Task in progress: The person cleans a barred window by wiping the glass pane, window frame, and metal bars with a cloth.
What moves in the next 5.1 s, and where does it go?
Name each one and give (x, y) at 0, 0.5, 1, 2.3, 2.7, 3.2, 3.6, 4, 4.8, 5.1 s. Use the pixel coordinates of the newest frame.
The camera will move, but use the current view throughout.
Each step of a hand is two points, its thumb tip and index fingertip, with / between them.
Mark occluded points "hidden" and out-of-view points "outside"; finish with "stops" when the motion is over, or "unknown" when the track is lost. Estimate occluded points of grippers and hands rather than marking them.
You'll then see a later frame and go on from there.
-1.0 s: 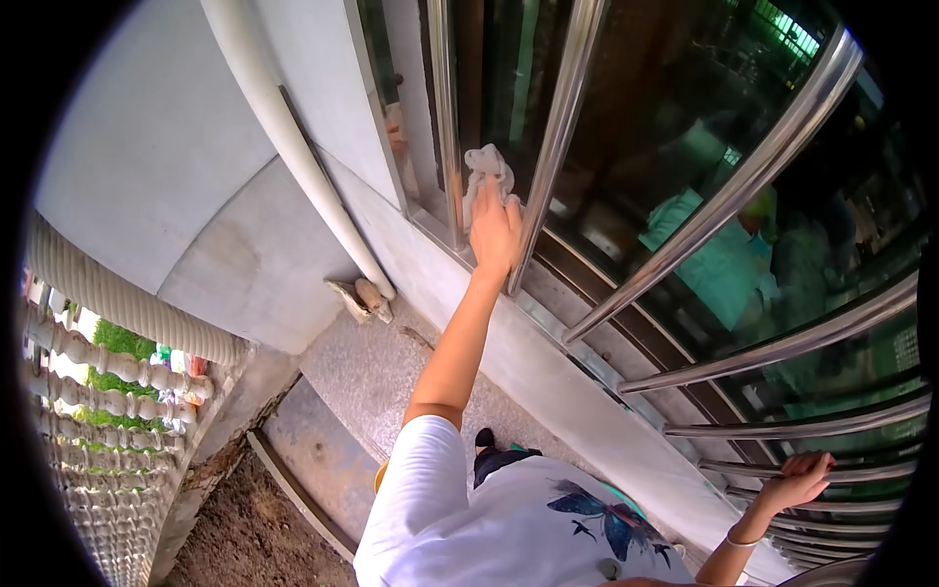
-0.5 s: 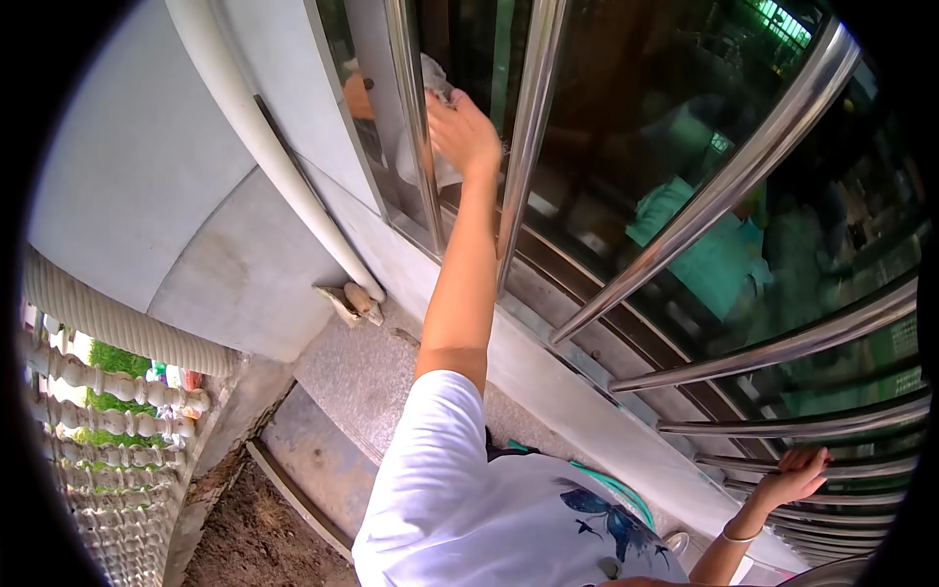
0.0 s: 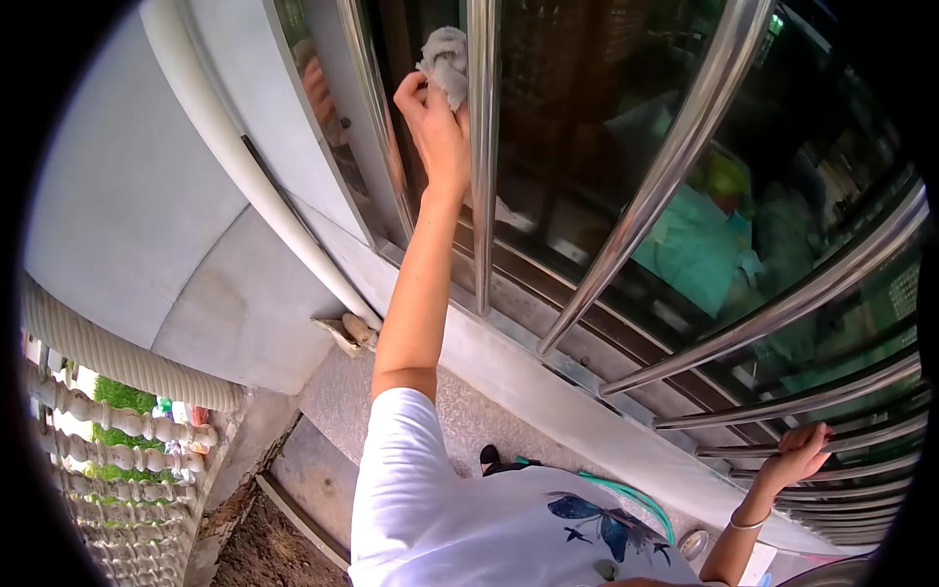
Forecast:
light gray cleaning cloth: (446, 66) (495, 261) (535, 240) (556, 122) (564, 151) (564, 154) (564, 153) (562, 153) (561, 148) (553, 137)
left hand: (464, 99)/(445, 85) (492, 253)/(511, 237) (549, 243)/(575, 178) (576, 142)/(565, 72) (561, 131)/(549, 77) (558, 129)/(557, 84) (555, 127)/(555, 81) (555, 127)/(555, 83) (553, 124)/(549, 78) (539, 95)/(519, 72)

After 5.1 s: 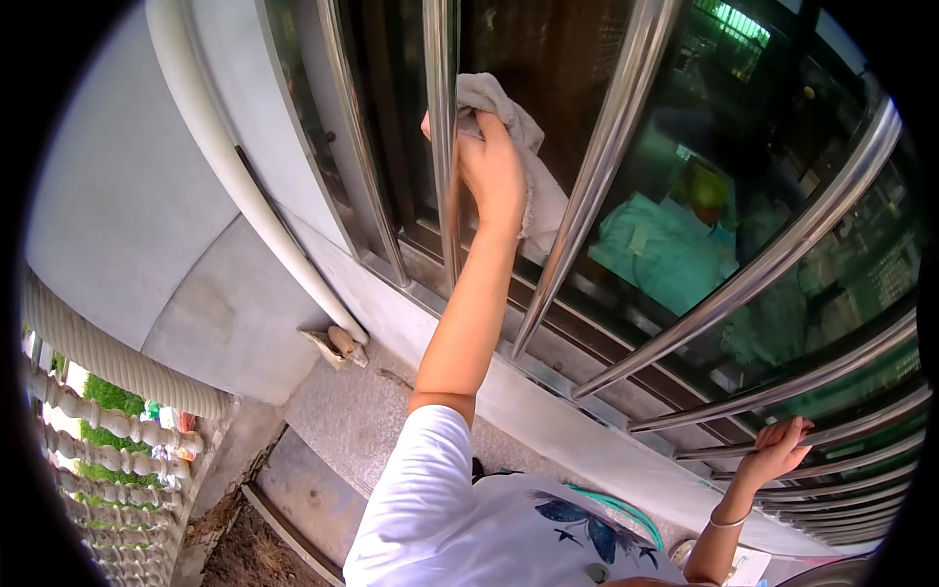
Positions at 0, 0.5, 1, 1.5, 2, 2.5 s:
light gray cleaning cloth: (509, 147) (576, 102) outside (659, 150) hidden (830, 73)
left hand: (495, 109)/(479, 89) (626, 116)/(645, 62) outside (660, 154)/(717, 134) unknown

